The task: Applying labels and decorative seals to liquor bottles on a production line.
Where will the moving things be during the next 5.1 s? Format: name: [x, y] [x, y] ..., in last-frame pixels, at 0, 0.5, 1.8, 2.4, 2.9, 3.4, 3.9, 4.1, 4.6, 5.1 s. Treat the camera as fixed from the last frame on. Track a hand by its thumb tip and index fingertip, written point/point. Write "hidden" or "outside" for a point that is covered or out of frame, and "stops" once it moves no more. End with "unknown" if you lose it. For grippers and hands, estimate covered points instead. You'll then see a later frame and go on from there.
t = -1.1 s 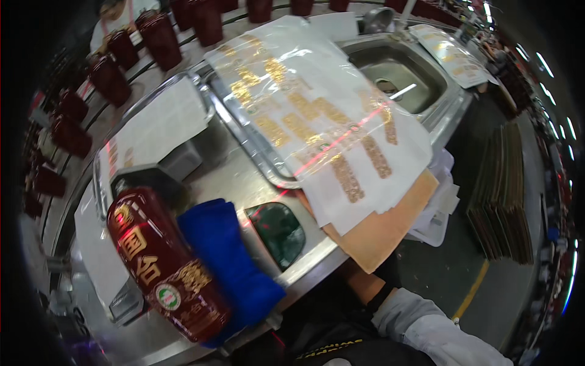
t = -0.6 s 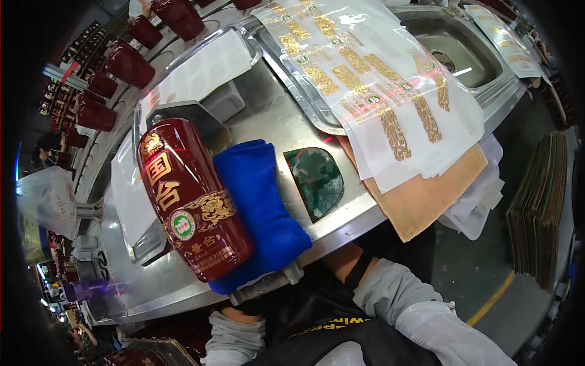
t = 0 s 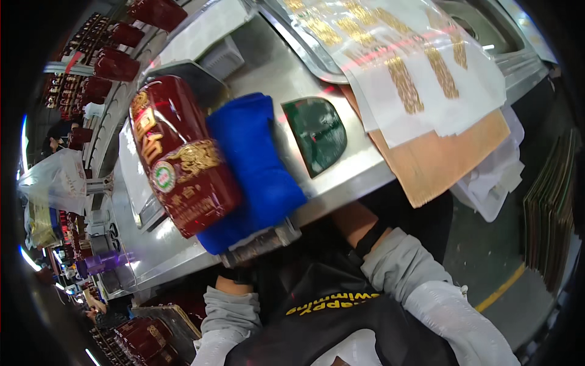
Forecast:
left hand: [241, 206]/[225, 197] [311, 249]/[299, 217] [332, 270]/[336, 240] [325, 256]/[325, 252] [333, 256]/[326, 257] [325, 249]/[318, 257] [323, 246]/[318, 254] [326, 248]/[322, 253] [331, 253]/[329, 254] [276, 215]/[279, 203]
right hand: [283, 179]/[281, 166] [352, 240]/[337, 218] [365, 270]/[345, 237] [365, 267]/[346, 237] [364, 245]/[348, 228] [366, 241]/[349, 226] [353, 242]/[354, 217] [354, 236]/[369, 206] [359, 229]/[355, 233] [362, 237]/[353, 235]

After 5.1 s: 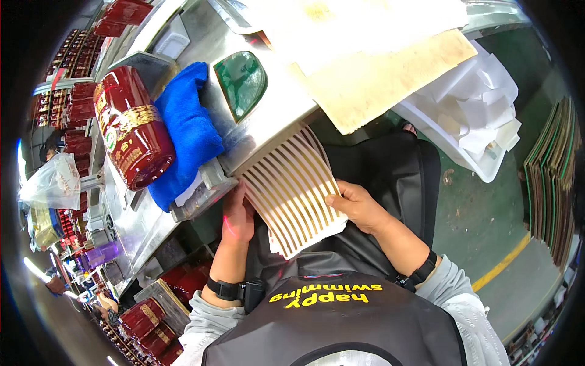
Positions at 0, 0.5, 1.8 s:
stack of gold-striped decal sheets: [285, 197] [298, 197] [333, 190]
single gold-striped decal sheet: [292, 192] [307, 188] [383, 184]
left hand: [240, 183]/[245, 172] [255, 177]/[279, 170] [315, 159]/[330, 157]
right hand: [326, 199]/[319, 197] [338, 196]/[330, 193] [417, 209]/[414, 210]

